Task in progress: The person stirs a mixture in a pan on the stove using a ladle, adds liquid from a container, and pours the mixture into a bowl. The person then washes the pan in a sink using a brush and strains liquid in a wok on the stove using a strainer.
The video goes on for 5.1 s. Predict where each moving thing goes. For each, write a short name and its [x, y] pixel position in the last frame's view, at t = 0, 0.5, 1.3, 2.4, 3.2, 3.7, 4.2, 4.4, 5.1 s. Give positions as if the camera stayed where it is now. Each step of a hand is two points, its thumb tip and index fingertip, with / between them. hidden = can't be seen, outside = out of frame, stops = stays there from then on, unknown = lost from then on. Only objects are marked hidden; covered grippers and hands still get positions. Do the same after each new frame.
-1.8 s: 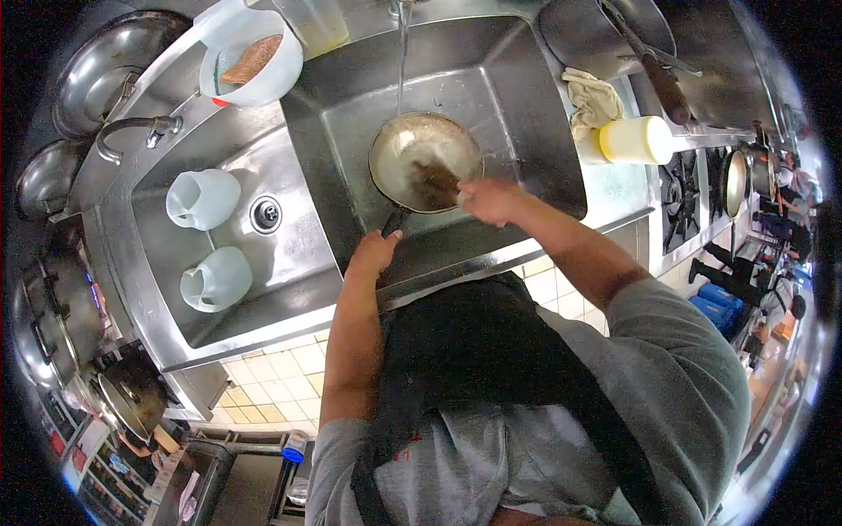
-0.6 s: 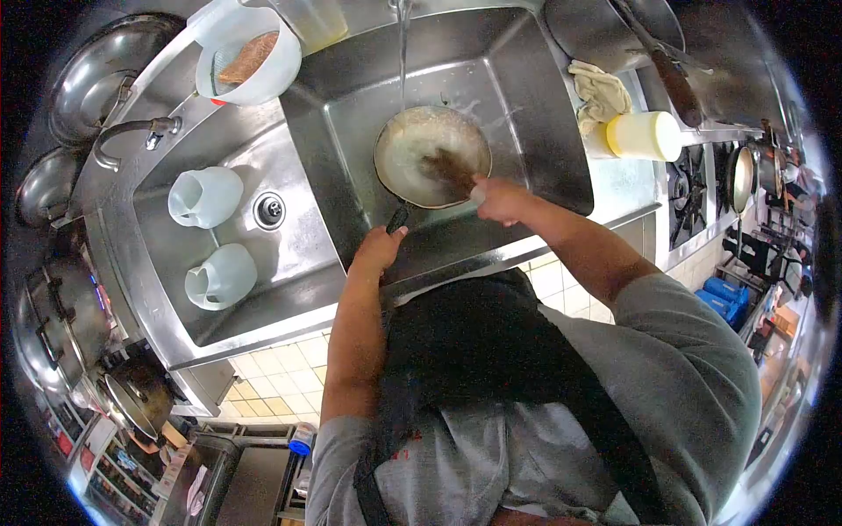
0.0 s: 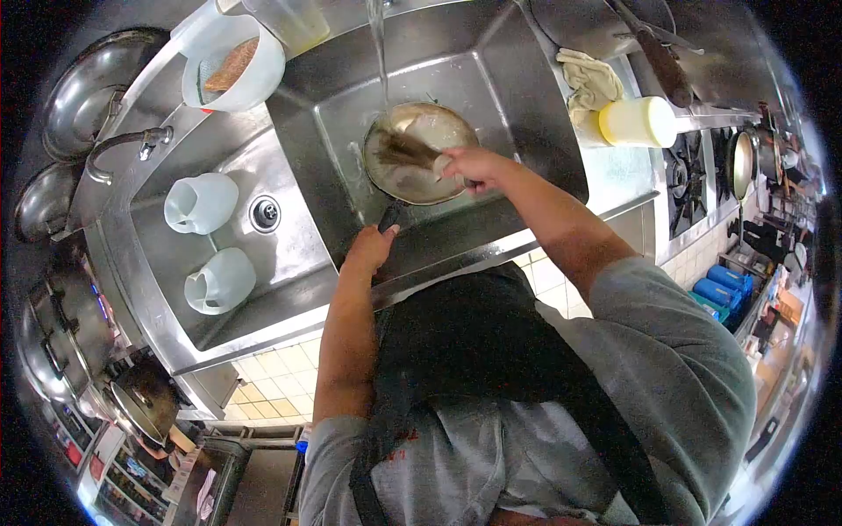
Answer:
brown bamboo wok brush: [416, 154] [444, 124] [444, 134] [422, 197] [416, 149] [521, 159] [426, 179] [422, 141] [450, 168]
right hand: [438, 183]/[435, 158] [471, 157]/[462, 125] [469, 169]/[456, 140] [458, 214]/[450, 185] [437, 180]/[436, 148] [548, 189]/[541, 162] [464, 201]/[451, 174] [453, 174]/[442, 148] [468, 194]/[465, 178]

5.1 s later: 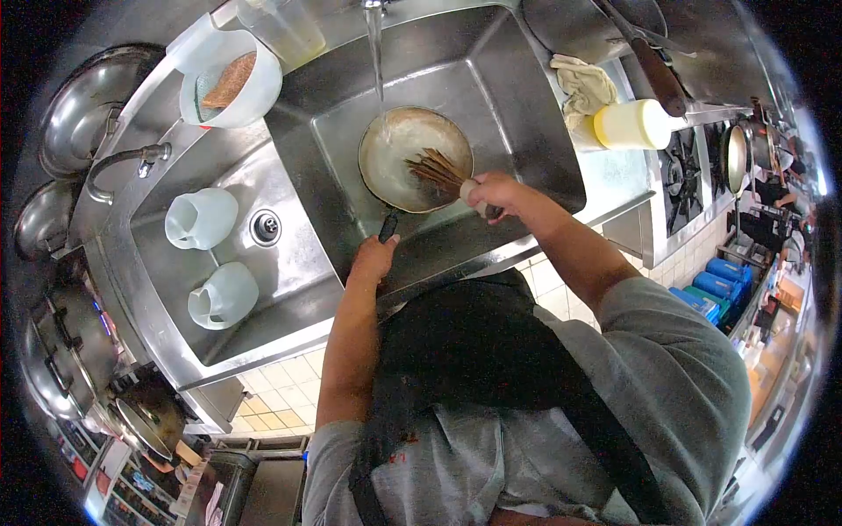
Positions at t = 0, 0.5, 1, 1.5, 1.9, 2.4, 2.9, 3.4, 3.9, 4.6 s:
silver frying pan with black handle: [414, 160] [417, 161] [416, 161] [416, 161] [415, 161] [411, 156] [418, 109] [416, 85] [399, 144] [391, 126]
brown bamboo wok brush: [449, 178] [409, 176] [407, 194] [472, 160] [444, 183] [499, 165] [561, 195] [588, 196] [492, 99] [492, 99]
left hand: [396, 234]/[381, 244] [395, 237]/[377, 240] [397, 237]/[381, 244] [395, 236]/[376, 243] [395, 235]/[376, 241] [396, 232]/[382, 241] [401, 133]/[405, 139] [360, 52]/[381, 59] [416, 225]/[411, 229] [404, 271]/[395, 263]
right hand: [467, 202]/[464, 187] [434, 213]/[423, 173] [430, 218]/[426, 183] [482, 193]/[469, 167] [467, 195]/[457, 168] [493, 187]/[482, 161] [544, 190]/[542, 187] [547, 192]/[550, 186] [456, 175]/[454, 163] [429, 109]/[422, 82]

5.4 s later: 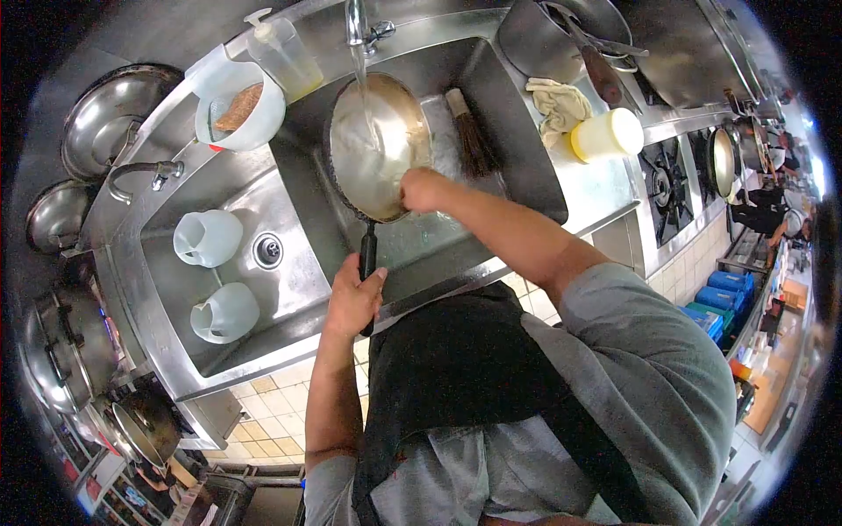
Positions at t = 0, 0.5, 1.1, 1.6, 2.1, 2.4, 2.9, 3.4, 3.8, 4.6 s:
silver frying pan with black handle: [378, 149] [407, 139] [392, 149] [385, 164] [371, 149] [381, 154] [332, 204] [316, 224] [350, 178] [629, 261]
left hand: [384, 270]/[376, 267] [406, 269]/[397, 263] [399, 259]/[388, 261] [400, 260]/[395, 261] [396, 276]/[389, 269] [400, 265]/[394, 263] [370, 325]/[356, 316] [364, 335]/[344, 326] [343, 313]/[327, 295] [572, 353]/[569, 350]
right hand: [413, 196]/[410, 186] [358, 163]/[352, 160] [395, 188]/[393, 186] [338, 78]/[347, 84] [366, 100]/[364, 98] [368, 199]/[369, 197] [381, 36]/[383, 19] [390, 44]/[391, 49] [534, 205]/[534, 200] [547, 374]/[543, 377]

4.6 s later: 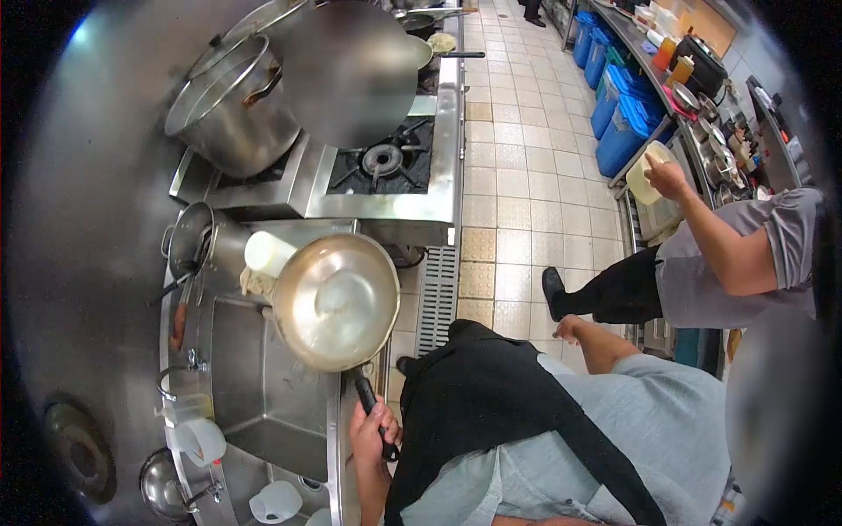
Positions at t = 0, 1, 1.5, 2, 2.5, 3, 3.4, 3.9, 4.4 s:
silver frying pan with black handle: [335, 302] [379, 134] [378, 135] stops
left hand: [375, 402]/[377, 399] [402, 188]/[401, 194] [433, 176]/[435, 178] [400, 195]/[400, 199] [431, 113]/[427, 111] [482, 143]/[475, 142] [489, 111]/[483, 111] [493, 98]/[488, 100] [524, 81]/[520, 84]
right hand: [552, 337]/[557, 339] [569, 325]/[570, 328] [551, 210]/[553, 211] [575, 291]/[578, 296] [594, 279]/[593, 282] [618, 278]/[615, 282] [616, 228]/[613, 229] [610, 257]/[608, 260] [632, 190]/[630, 192]

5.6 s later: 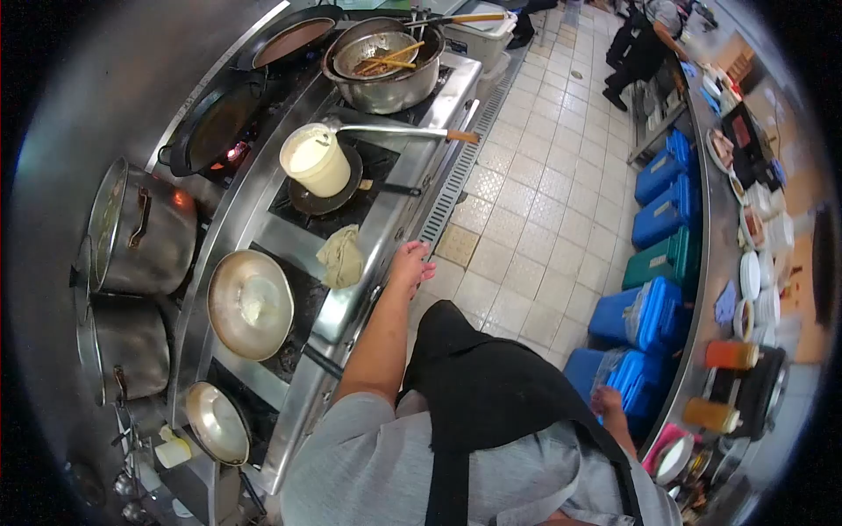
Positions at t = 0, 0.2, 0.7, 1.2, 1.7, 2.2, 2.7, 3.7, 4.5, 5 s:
mesh strainer with wooden handle: [414, 22] [414, 22] [414, 22] [414, 22] [414, 22] [412, 22] [416, 15] [326, 3] [319, 19] [331, 12]
left hand: [427, 244]/[422, 244] [432, 216]/[421, 220] [432, 183]/[431, 190] [422, 187]/[423, 189] [423, 189]/[424, 189] [421, 193]/[424, 187] [423, 187]/[422, 190] [516, 292]/[519, 298] [499, 254]/[499, 264] [497, 257]/[498, 267]
right hand: [592, 391]/[592, 392] [620, 302]/[620, 302] [606, 272]/[605, 274] [591, 118]/[590, 121] [527, 21]/[524, 26] [493, 19]/[488, 23] [499, 27]/[486, 24] [373, 12]/[360, 4] [371, 17]/[359, 14] [388, 7]/[373, 7]

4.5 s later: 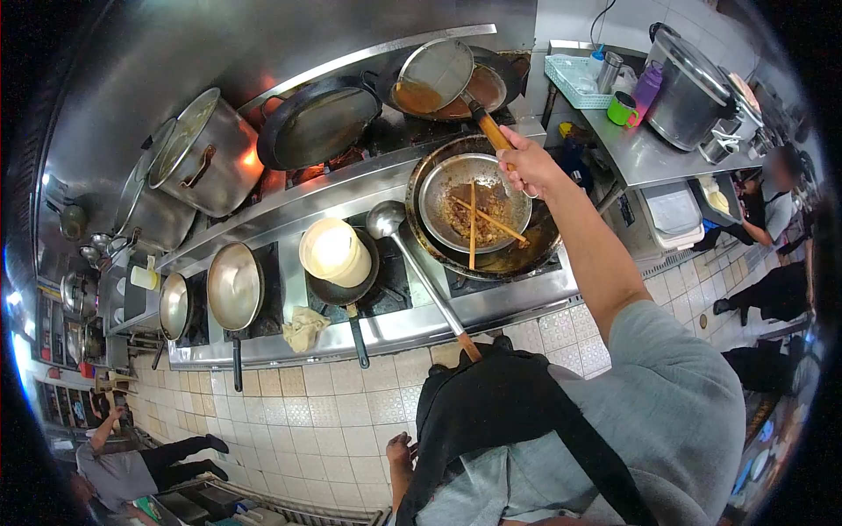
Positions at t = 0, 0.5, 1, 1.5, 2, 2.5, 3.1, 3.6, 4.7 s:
mesh strainer with wooden handle: [466, 97] [472, 105] [514, 138] [511, 175] [502, 178] [530, 109] [509, 82] [469, 95] [497, 120]
left hand: [404, 431]/[403, 432] [400, 432]/[400, 433] [398, 421]/[396, 420] [396, 407]/[396, 408] [399, 414]/[399, 415] [399, 418]/[400, 418] [406, 429]/[404, 431] stops
right hand: [500, 157]/[505, 131] [516, 168]/[515, 142] [597, 268]/[594, 219] [594, 311]/[591, 273] [586, 310]/[583, 275] [590, 244]/[592, 202] [534, 151]/[535, 118] [488, 157]/[499, 127] [571, 227]/[568, 186]

